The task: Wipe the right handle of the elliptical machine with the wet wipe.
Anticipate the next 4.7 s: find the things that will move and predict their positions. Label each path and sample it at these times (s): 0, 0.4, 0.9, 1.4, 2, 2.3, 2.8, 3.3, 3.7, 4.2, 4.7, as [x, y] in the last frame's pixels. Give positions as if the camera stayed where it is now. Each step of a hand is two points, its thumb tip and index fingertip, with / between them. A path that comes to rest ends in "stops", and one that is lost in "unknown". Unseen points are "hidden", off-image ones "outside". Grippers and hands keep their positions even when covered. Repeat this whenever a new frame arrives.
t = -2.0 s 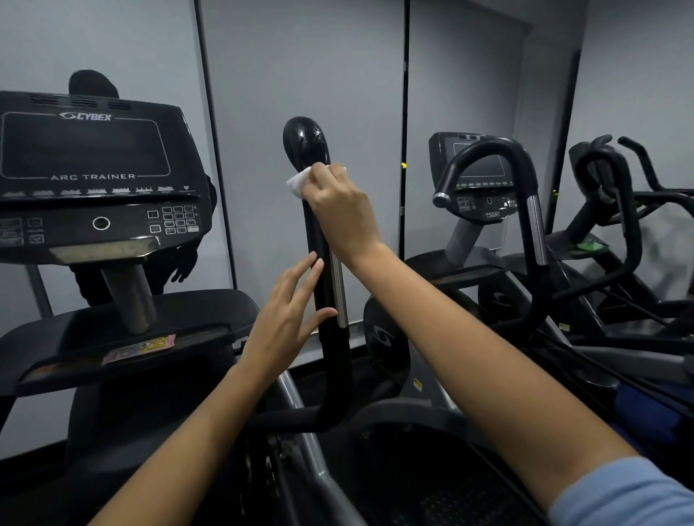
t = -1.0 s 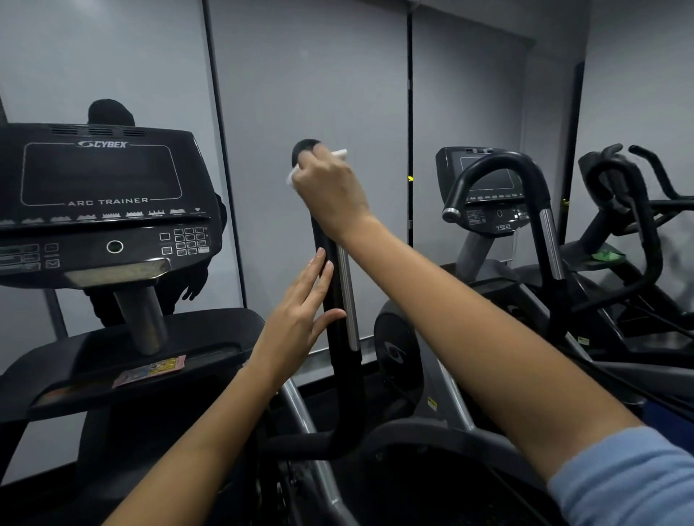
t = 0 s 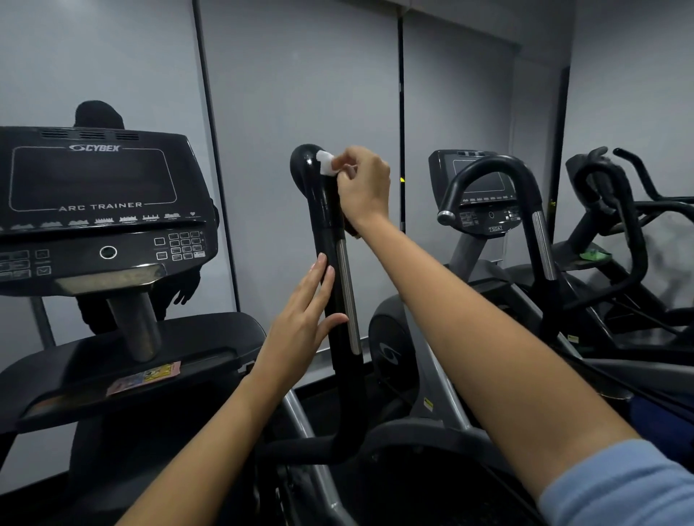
white wet wipe: [326, 162] [331, 200] [309, 149] [299, 150] [302, 144] [308, 158] [299, 141] [307, 140] [334, 158] [339, 183] [327, 153]
left hand: [345, 313]/[330, 264] [346, 311]/[330, 265] [346, 302]/[327, 255] [346, 300]/[330, 249] [345, 293]/[329, 249] [345, 293]/[329, 247] [344, 294]/[328, 249] [343, 293]/[328, 249] [342, 287]/[329, 246] stops
right hand: [355, 175]/[334, 170] [349, 207]/[337, 208] [327, 147]/[318, 152] [310, 144]/[311, 144] [329, 138]/[309, 139] [332, 153]/[318, 160] [323, 132]/[307, 132] [328, 141]/[313, 139] [341, 175]/[336, 165] [334, 179]/[324, 191] [322, 163]/[318, 164]

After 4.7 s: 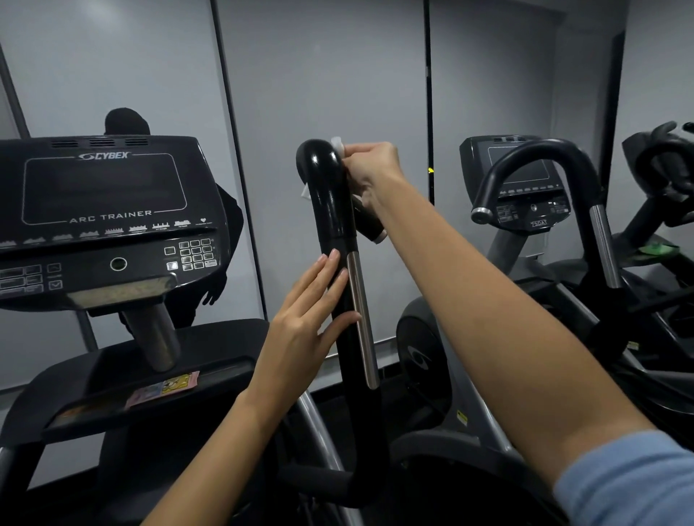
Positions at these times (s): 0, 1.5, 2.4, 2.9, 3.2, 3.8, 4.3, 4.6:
white wet wipe: [337, 149] [311, 138] [344, 178] [358, 195] [357, 198] [357, 204] [364, 221] [357, 195]
left hand: [357, 310]/[342, 263] [345, 262]/[332, 223] stops
right hand: [332, 160]/[328, 163] [330, 129]/[310, 133] [346, 184]/[339, 185] [372, 197]/[360, 202] [346, 191]/[346, 202] [372, 227]/[355, 213] [389, 241]/[371, 229] [372, 198]/[363, 199]

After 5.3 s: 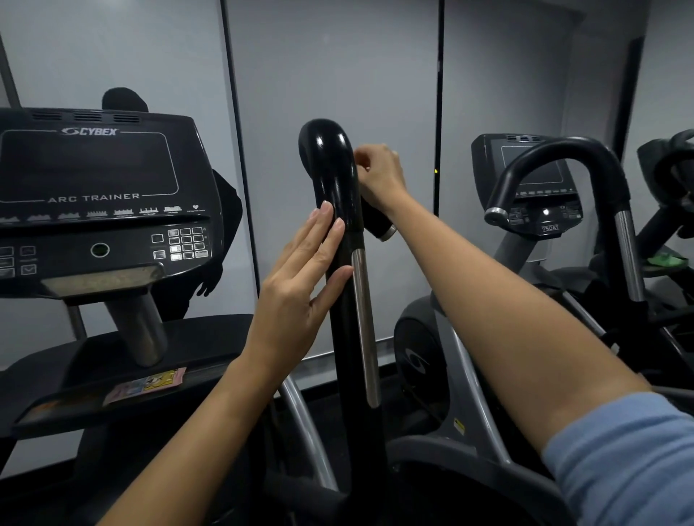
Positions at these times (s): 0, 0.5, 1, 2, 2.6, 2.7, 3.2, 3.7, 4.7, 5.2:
white wet wipe: hidden hidden [332, 119] hidden [369, 190] [369, 192] [368, 206] [386, 222] [389, 233] [388, 221]
right hand: [353, 164]/[347, 168] [352, 156]/[344, 169] [344, 132]/[334, 137] [362, 179]/[358, 191] [373, 218]/[357, 209] [368, 216]/[349, 202] [366, 220]/[361, 223] [395, 229]/[382, 236] [378, 237]/[380, 236] [389, 228]/[377, 231]

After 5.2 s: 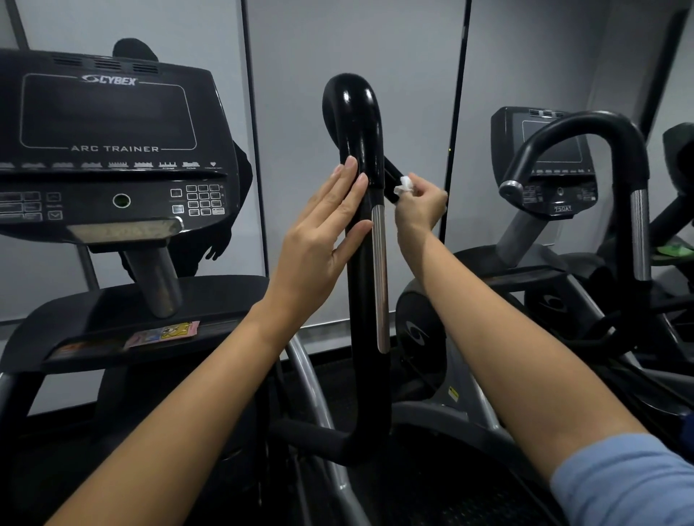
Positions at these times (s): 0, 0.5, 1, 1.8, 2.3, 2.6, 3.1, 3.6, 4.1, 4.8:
white wet wipe: [404, 185] [401, 182] [397, 165] [393, 168] [398, 175] [385, 147] [393, 147] [402, 147] [405, 177] [397, 148]
right hand: [405, 193]/[393, 195] [402, 177]/[394, 193] [407, 166]/[395, 182] [407, 174]/[402, 180] [411, 184]/[403, 194] [388, 194]/[368, 162] [372, 194]/[349, 166] [405, 161]/[396, 156] [422, 187]/[411, 192] [413, 152]/[409, 167]

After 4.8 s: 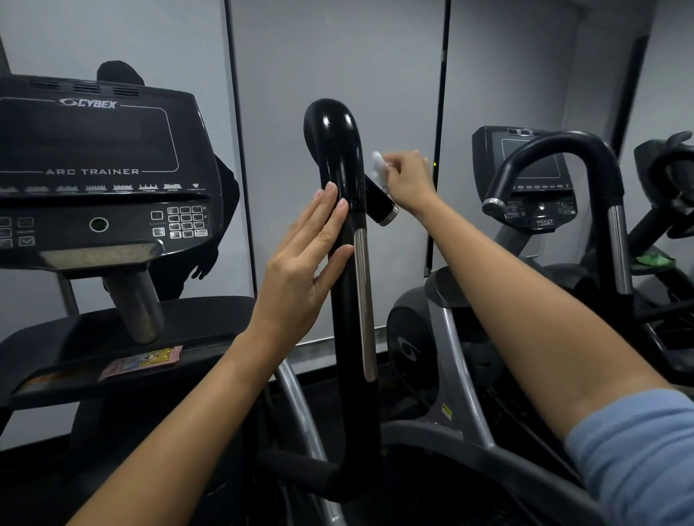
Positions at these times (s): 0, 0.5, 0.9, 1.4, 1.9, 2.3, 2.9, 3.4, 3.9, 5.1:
white wet wipe: [380, 169] [372, 145] [364, 119] [317, 94] [324, 109] [327, 107] [333, 146] [314, 144] [332, 163] [374, 197]
left hand: [349, 242]/[337, 199] [347, 243]/[336, 198] [349, 243]/[340, 200] [348, 244]/[339, 199] [359, 266]/[339, 208] [364, 305]/[356, 257] [362, 309]/[354, 260] [362, 316]/[354, 265] [361, 319]/[354, 269] [357, 322]/[353, 269]
right hand: [395, 173]/[392, 188] [341, 123]/[331, 126] [376, 99]/[346, 97] [325, 84]/[301, 89] [330, 96]/[311, 95] [357, 129]/[328, 127] [357, 179]/[335, 166] [349, 185]/[341, 208] [347, 187]/[336, 187] [367, 197]/[347, 199]

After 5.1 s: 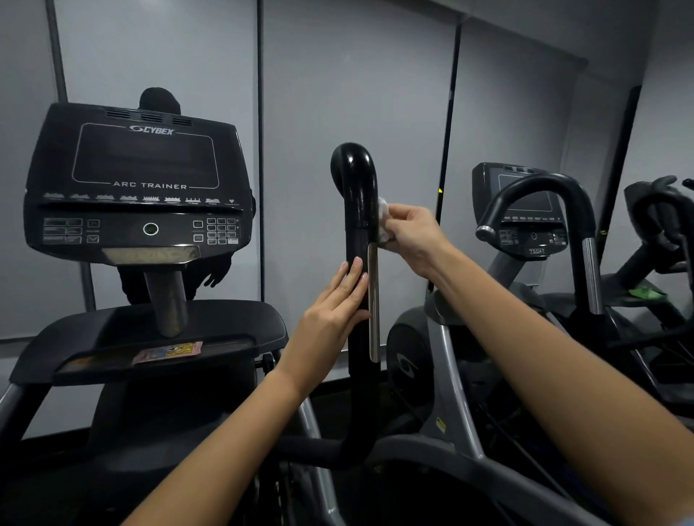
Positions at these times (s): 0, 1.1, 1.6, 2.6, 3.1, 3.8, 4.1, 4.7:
white wet wipe: [384, 219] [357, 230] [372, 234] [365, 253] [373, 261] [380, 292] [362, 281] [361, 254]
left hand: [366, 313]/[365, 272] [361, 363]/[359, 315] [366, 361]/[366, 313] [366, 359]/[365, 312] [347, 313]/[340, 285] [362, 290]/[362, 263] [368, 266]/[335, 239] [358, 247]/[347, 231]
right hand: [379, 218]/[363, 219] [379, 239]/[356, 242] [375, 242]/[363, 242] [367, 269]/[357, 267] [382, 283]/[371, 253] [405, 304]/[386, 284] [362, 349]/[376, 309] [362, 348]/[379, 307]

